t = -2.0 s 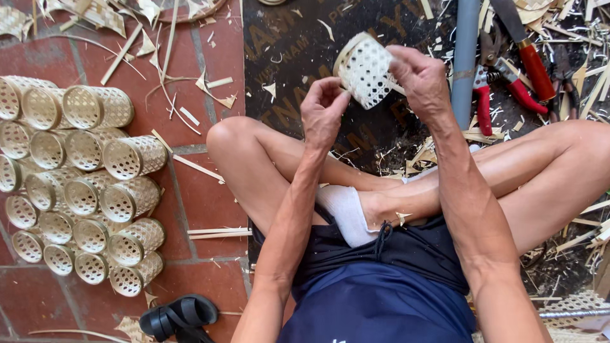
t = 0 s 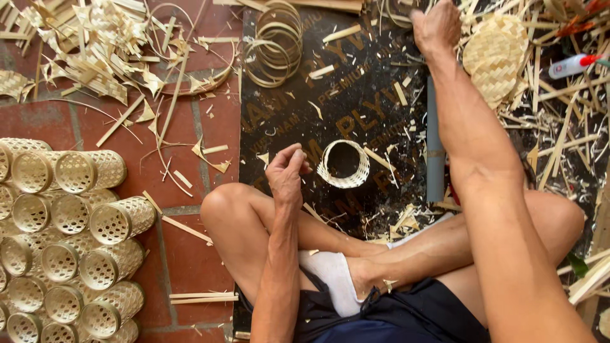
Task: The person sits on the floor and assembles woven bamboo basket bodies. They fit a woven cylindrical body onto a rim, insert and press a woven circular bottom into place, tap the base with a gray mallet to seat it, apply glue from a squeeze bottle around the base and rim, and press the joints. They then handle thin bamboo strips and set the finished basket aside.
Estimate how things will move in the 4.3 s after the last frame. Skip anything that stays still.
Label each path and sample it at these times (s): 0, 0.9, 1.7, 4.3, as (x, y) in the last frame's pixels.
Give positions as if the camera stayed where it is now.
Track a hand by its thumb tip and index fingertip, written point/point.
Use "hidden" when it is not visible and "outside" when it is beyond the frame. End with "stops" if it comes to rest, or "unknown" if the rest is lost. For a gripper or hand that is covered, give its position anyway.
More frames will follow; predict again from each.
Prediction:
woven bamboo cylinder basket body: (344, 164) (344, 164) (344, 164) (344, 177)
thin bamboo rim ring: hidden (352, 221) (341, 163) (341, 165)
left hand: (298, 151)/(300, 145) (316, 227)/(310, 205) (305, 144)/(311, 145) (320, 154)/(325, 145)
right hand: outside/(429, 2) (385, 221)/(399, 204) (365, 153)/(366, 150) unknown

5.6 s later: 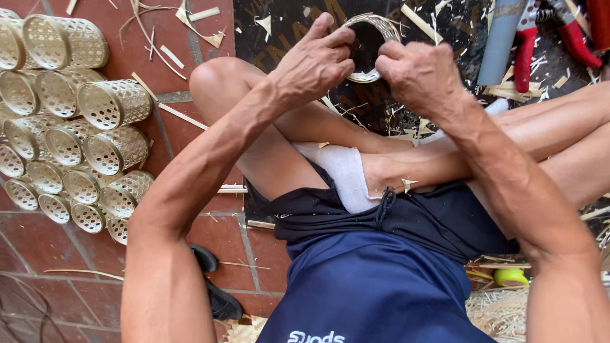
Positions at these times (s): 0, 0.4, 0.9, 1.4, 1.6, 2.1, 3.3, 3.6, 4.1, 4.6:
woven bamboo cylinder basket body: (370, 48) (355, 65) (376, 113) (374, 122) (381, 115) (378, 58) (364, 58) (366, 57) (374, 45) (375, 42)
thin bamboo rim ring: (368, 50) (359, 63) (355, 96) (366, 120) (379, 115) (372, 58) (361, 58) (365, 57) (372, 46) (371, 43)
left hand: (348, 72)/(340, 70) (350, 91)/(350, 81) (347, 127)/(363, 117) (381, 166)/(389, 150) (395, 162)/(403, 139) (389, 95)/(384, 88) (344, 77)/(330, 53) (341, 75)/(335, 47) (337, 40)/(339, 34) (341, 62)/(335, 41)
right hand: (386, 60)/(387, 66) (386, 63)/(381, 47) (371, 130)/(383, 80) (387, 158)/(402, 110) (400, 148)/(422, 104) (405, 62)/(410, 64) (386, 69)/(392, 51) (382, 70)/(386, 53) (391, 10)/(389, 12) (406, 38)/(406, 38)

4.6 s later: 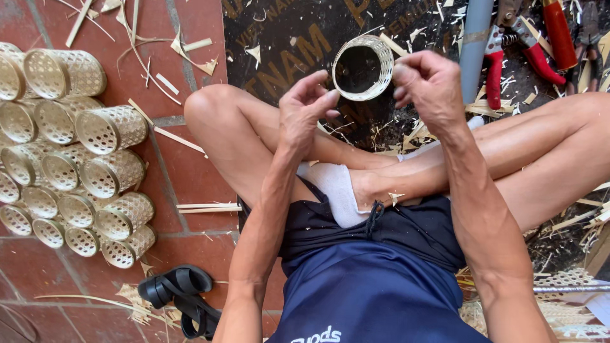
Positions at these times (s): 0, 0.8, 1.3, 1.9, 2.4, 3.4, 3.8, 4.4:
left hand: (333, 85)/(327, 66) (286, 66)/(292, 54) (296, 71)/(299, 62) (303, 61)/(306, 54) (309, 63)/(312, 55) (310, 67)/(311, 63) (294, 70)/(293, 68) (274, 73)/(275, 70)
right hand: (393, 64)/(393, 64) (508, 48)/(504, 50) (489, 74)/(490, 69) (483, 55)/(478, 53) (478, 60)/(476, 57) (439, 34)/(439, 40) outside outside

